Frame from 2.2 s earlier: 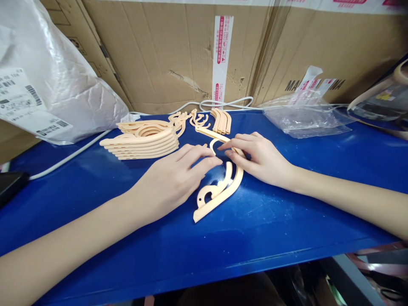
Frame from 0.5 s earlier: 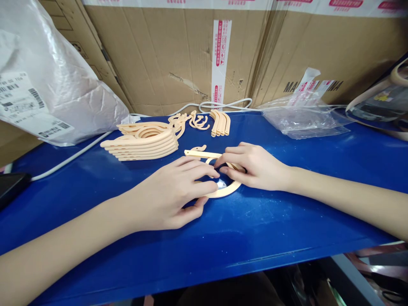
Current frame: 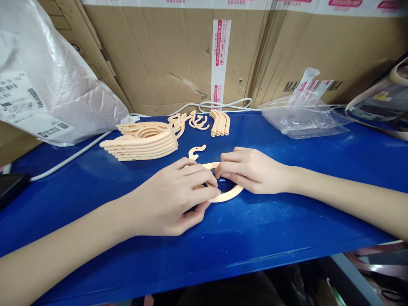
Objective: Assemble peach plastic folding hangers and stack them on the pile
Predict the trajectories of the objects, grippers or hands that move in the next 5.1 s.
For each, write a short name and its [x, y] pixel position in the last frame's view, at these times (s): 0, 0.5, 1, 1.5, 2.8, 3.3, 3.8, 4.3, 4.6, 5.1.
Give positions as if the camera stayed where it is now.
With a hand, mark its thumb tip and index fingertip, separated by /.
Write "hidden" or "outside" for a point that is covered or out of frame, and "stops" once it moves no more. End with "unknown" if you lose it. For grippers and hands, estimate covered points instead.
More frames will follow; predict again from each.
peach plastic folding hanger body: [215, 181] [216, 182] [226, 192] [227, 195] [219, 175] [211, 172] [209, 169] [207, 171] [201, 173] [198, 171]
peach plastic hanger hook: [193, 155] [193, 155] [193, 155] [198, 162] [240, 129] [227, 146] [223, 150] [220, 162] [218, 154] [224, 153]
left hand: [208, 199]/[218, 201] [211, 200]/[224, 197] [213, 206]/[233, 206] [212, 209]/[233, 209] [209, 188]/[216, 181] [209, 179]/[208, 178] [209, 179]/[205, 172] [199, 168]/[202, 169] [196, 166]/[203, 170] [193, 164]/[201, 169]
right hand: [225, 175]/[219, 181] [225, 174]/[219, 177] [215, 161]/[196, 149] [210, 157]/[198, 154] [246, 127]/[242, 119] [222, 150]/[216, 145] [222, 155]/[213, 150] [219, 169]/[208, 162] [221, 160]/[208, 153] [218, 157]/[221, 163]

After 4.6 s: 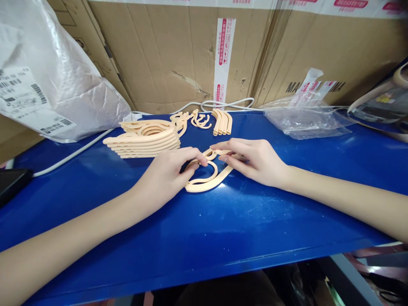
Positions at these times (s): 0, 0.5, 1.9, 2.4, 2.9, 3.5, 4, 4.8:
peach plastic folding hanger body: [205, 170] [202, 168] [198, 163] [199, 161] [199, 161] [197, 165] [197, 166] [196, 162]
peach plastic hanger hook: [223, 152] [229, 150] [228, 154] [228, 154] [230, 153] [230, 165] [232, 176] [232, 178]
left hand: [201, 164]/[207, 168] [198, 162]/[205, 167] [216, 184]/[222, 171] [207, 173]/[217, 173] [209, 172]/[212, 177] [213, 174]/[213, 172] [213, 173]/[212, 168] [214, 170]/[206, 159]
right hand: [225, 158]/[213, 150] [222, 155]/[225, 161] [219, 159]/[227, 165] [220, 160]/[225, 164] [220, 160]/[221, 155] [219, 173]/[219, 169] [220, 182]/[223, 177] [221, 185]/[223, 180]

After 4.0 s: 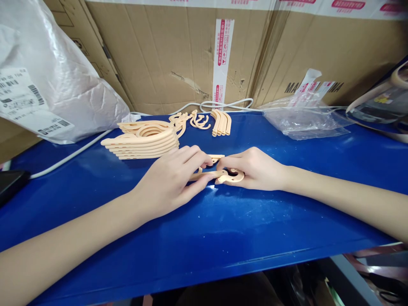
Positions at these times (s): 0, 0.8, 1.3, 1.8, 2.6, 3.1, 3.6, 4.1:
peach plastic folding hanger body: [194, 167] [194, 164] [194, 164] [194, 167] [196, 163] [195, 164] [194, 162] [193, 158]
peach plastic hanger hook: [230, 178] [231, 180] [231, 180] [231, 179] [231, 180] [231, 180] [230, 177] [228, 150]
left hand: [211, 175]/[211, 169] [212, 171]/[204, 160] [211, 171]/[205, 162] [209, 166]/[199, 170] [208, 168]/[201, 156] [216, 183]/[207, 181] [210, 177]/[206, 179] [208, 168]/[204, 174]
right hand: [218, 184]/[222, 178] [219, 187]/[222, 181] [219, 187]/[222, 181] [220, 184]/[222, 178] [222, 185]/[222, 180] [222, 184]/[222, 180] [217, 183]/[220, 177] [221, 151]/[227, 158]

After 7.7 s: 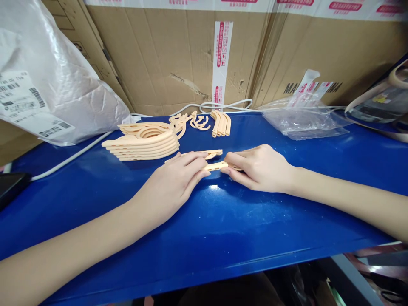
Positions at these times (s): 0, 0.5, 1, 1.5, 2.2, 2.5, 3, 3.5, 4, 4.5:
peach plastic folding hanger body: [195, 162] [195, 164] [196, 173] [198, 174] [199, 179] [199, 179] [207, 172] [207, 169] [211, 176] [215, 186]
peach plastic hanger hook: [233, 167] [235, 170] [233, 187] [216, 176] [216, 187] [216, 187] [215, 182] [214, 177] [216, 180] [222, 189]
left hand: [208, 171]/[209, 173] [210, 173]/[207, 177] [201, 171]/[209, 169] [203, 166]/[206, 164] [204, 166]/[202, 166] [204, 168]/[203, 169] [203, 168]/[204, 171] [205, 170]/[205, 174] [200, 169]/[209, 175] [198, 176]/[213, 176]
right hand: [223, 169]/[231, 170] [223, 174]/[230, 173] [236, 197]/[232, 199] [230, 194]/[226, 194] [233, 205]/[225, 203] [229, 227]/[229, 205] [238, 193]/[218, 192] [237, 185]/[216, 180] [234, 172]/[216, 176] [230, 166]/[220, 171]

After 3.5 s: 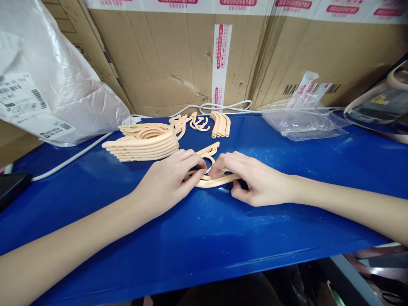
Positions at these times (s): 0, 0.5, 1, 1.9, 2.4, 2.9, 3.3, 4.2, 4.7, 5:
peach plastic folding hanger body: [206, 170] [210, 177] [213, 187] [228, 180] [225, 188] [212, 168] [213, 168] [201, 138] [137, 117] [139, 124]
peach plastic hanger hook: [212, 178] [215, 181] [221, 190] [237, 176] [235, 178] hidden hidden hidden hidden hidden
left hand: [204, 171]/[204, 175] [198, 170]/[208, 176] [197, 177]/[212, 177] [212, 187]/[222, 177] [217, 205]/[222, 167] [211, 190]/[209, 150] [213, 195]/[210, 149] [196, 163]/[194, 111] [132, 126]/[130, 104] [138, 133]/[138, 111]
right hand: [235, 186]/[215, 181] [232, 173]/[215, 177] [228, 167]/[219, 171] [226, 160]/[228, 166] [226, 164]/[227, 168] [221, 160]/[233, 172] [223, 158]/[231, 172] [231, 143]/[227, 151] [222, 169]/[215, 158] [222, 169]/[215, 158]

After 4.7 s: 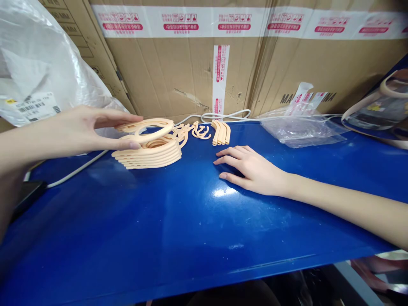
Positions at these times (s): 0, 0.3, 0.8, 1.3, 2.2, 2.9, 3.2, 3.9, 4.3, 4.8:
peach plastic folding hanger body: [146, 131] [148, 137] [150, 140] stops
left hand: [142, 140]/[141, 120] [147, 145]/[146, 126] [148, 146]/[146, 127] [147, 147]/[145, 128] [147, 148]/[144, 127] [137, 138]/[132, 134] [140, 139]/[134, 136] [125, 120]/[126, 120] [203, 172]/[213, 155] [207, 185]/[208, 164]

